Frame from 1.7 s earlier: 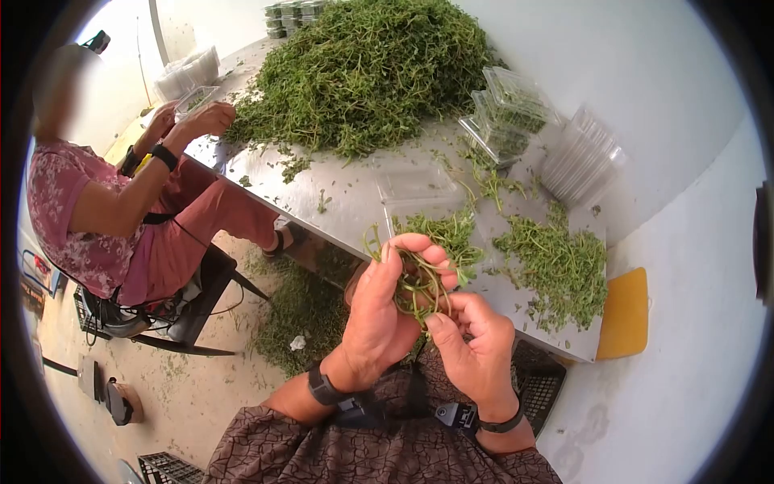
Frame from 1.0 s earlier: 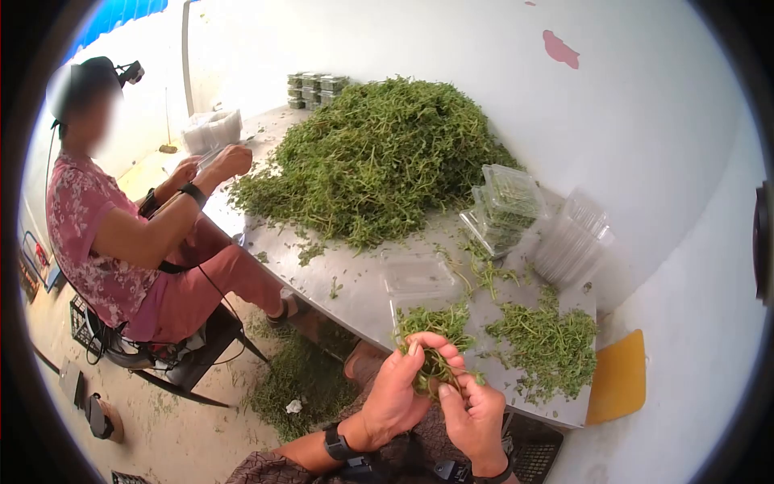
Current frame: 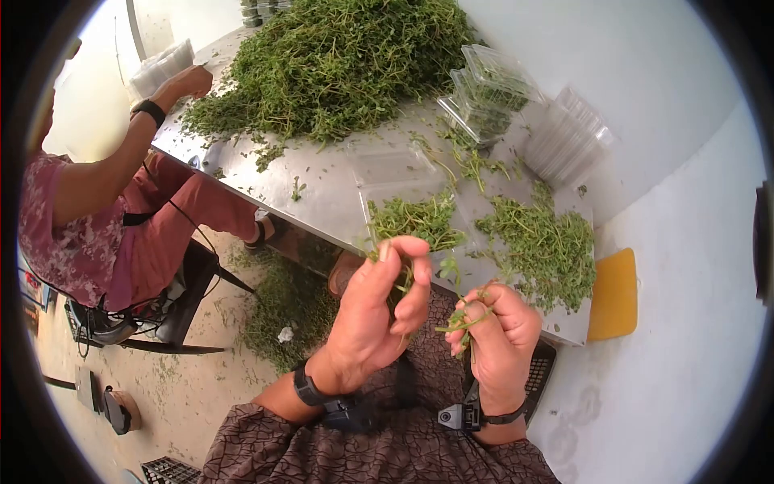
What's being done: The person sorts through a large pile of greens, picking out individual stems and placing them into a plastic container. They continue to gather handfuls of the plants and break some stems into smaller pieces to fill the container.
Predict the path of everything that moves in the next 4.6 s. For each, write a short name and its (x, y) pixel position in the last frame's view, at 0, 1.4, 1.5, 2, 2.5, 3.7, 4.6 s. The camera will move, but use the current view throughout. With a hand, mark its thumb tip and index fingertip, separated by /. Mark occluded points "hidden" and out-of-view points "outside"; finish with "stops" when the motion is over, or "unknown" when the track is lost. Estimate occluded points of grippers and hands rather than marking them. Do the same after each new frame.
bunch of long green stems: (403, 281) (440, 303) (437, 285) (459, 281) (461, 285) (418, 275) (419, 308)
left hand: (380, 245)/(417, 244) (445, 302)/(461, 333) (442, 288)/(460, 323) (457, 275)/(489, 286) (458, 278)/(477, 299) (391, 238)/(428, 247) (426, 318)/(433, 344)
right hand: (470, 303)/(459, 300) (484, 300)/(469, 299) (496, 290)/(479, 291) (508, 295)/(497, 283) (510, 294)/(498, 270) (433, 309)/(441, 300) (448, 325)/(451, 284)

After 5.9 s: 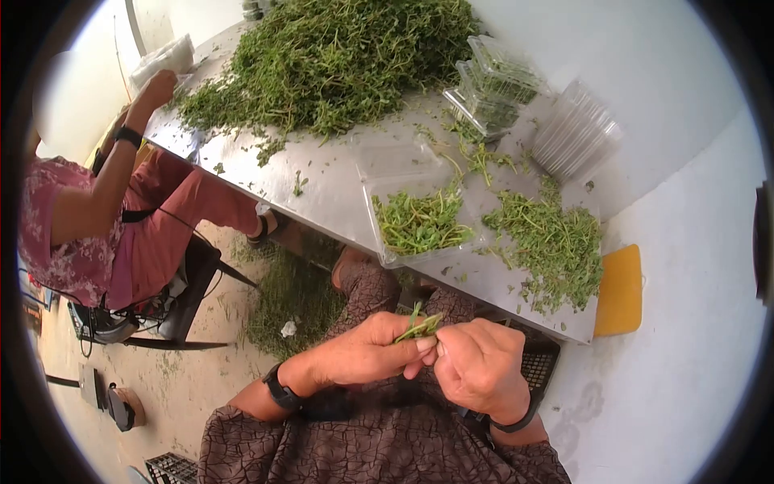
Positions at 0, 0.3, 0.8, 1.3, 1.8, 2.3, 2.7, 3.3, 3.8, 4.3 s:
bunch of long green stems: (421, 327) (425, 344) (415, 326) hidden hidden hidden hidden hidden hidden hidden
left hand: (429, 343)/(429, 363) (434, 359)/(429, 376) (428, 343)/(429, 357) (438, 231)/(446, 164) (377, 253)/(402, 220) (424, 273)/(416, 233) (420, 272)/(412, 229) (378, 251)/(398, 236) (372, 248)/(396, 228) (375, 252)/(401, 227)
right hand: (446, 344)/(443, 335) (456, 348)/(451, 340) (506, 290)/(503, 280) (478, 204)/(486, 179) (476, 241)/(481, 216) (442, 244)/(451, 228) (461, 245)/(469, 220) (536, 222)/(540, 208) (538, 216)/(536, 215) (538, 207)/(539, 205)

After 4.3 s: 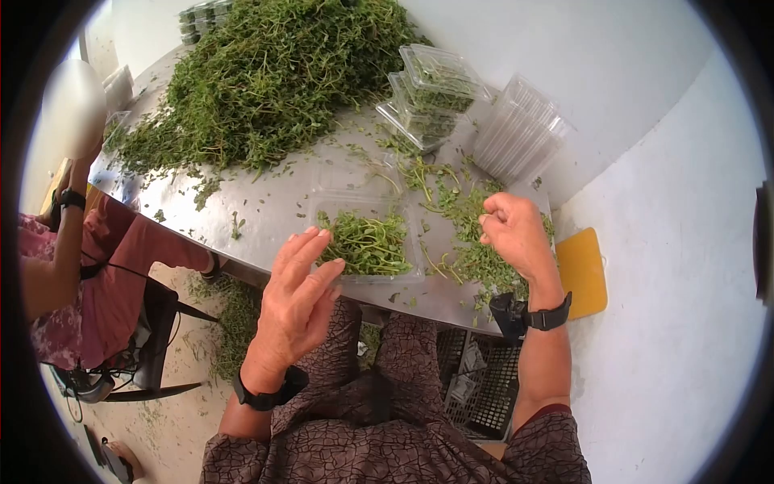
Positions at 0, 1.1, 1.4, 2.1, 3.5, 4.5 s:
small bunch of leafy greens: (486, 218) (345, 321) (340, 319) (365, 320) (380, 332) (286, 215)
left hand: (320, 290)/(340, 263) (356, 326)/(374, 285) (303, 295)/(344, 297) (356, 318)/(392, 302) (371, 328)/(402, 326) (300, 216)/(328, 206)
right hand: (483, 219)/(484, 215) (380, 341)/(380, 331) (390, 355)/(391, 337) (382, 347)/(384, 333) (415, 347)/(418, 340) (417, 340)/(421, 335)

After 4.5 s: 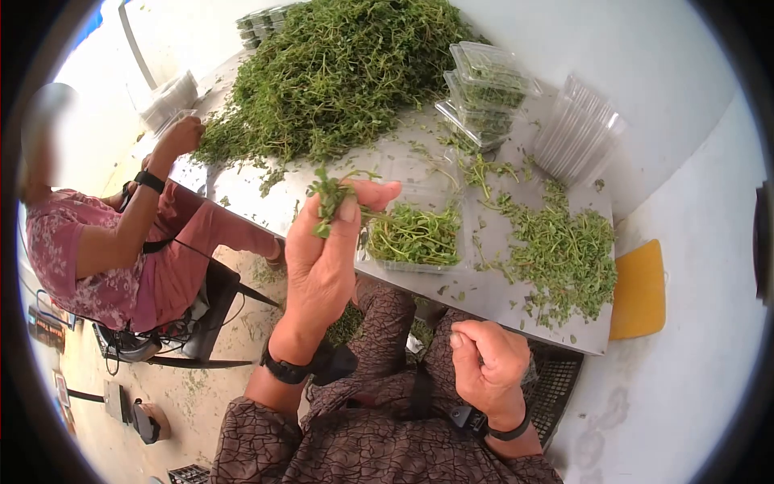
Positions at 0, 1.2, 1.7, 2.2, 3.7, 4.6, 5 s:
small green sprig: hidden hidden hidden hidden hidden (540, 223) (483, 201)
left hand: (344, 199)/(372, 191) (415, 287)/(429, 253) (414, 288)/(426, 255) (383, 283)/(394, 254) (353, 257)/(361, 236) (336, 247)/(348, 231) (347, 254)/(354, 234)
right hand: (455, 333)/(459, 327) (452, 295)/(464, 252) (432, 276)/(442, 250) (441, 282)/(446, 254) (572, 244)/(573, 245) (547, 228)/(543, 232) (497, 212)/(495, 208)

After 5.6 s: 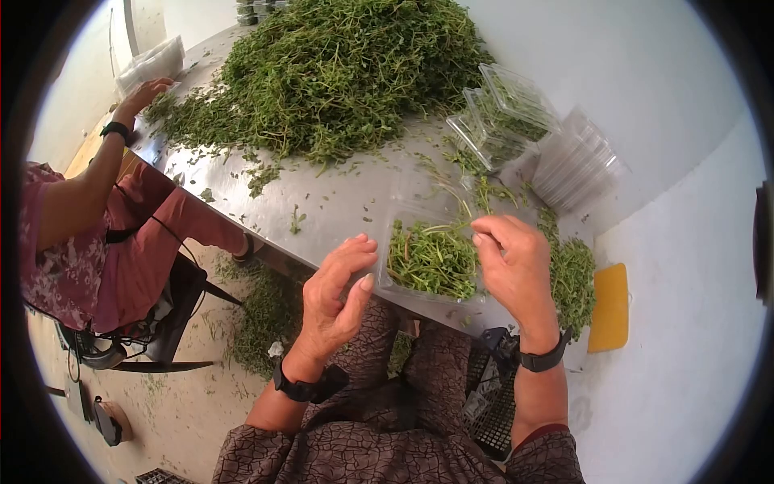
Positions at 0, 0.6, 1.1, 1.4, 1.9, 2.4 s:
right hand: (480, 239)/(479, 228) (458, 256)/(452, 232) (455, 258)/(455, 236) (448, 262)/(446, 238) (494, 257)/(496, 232) (558, 287)/(563, 267)

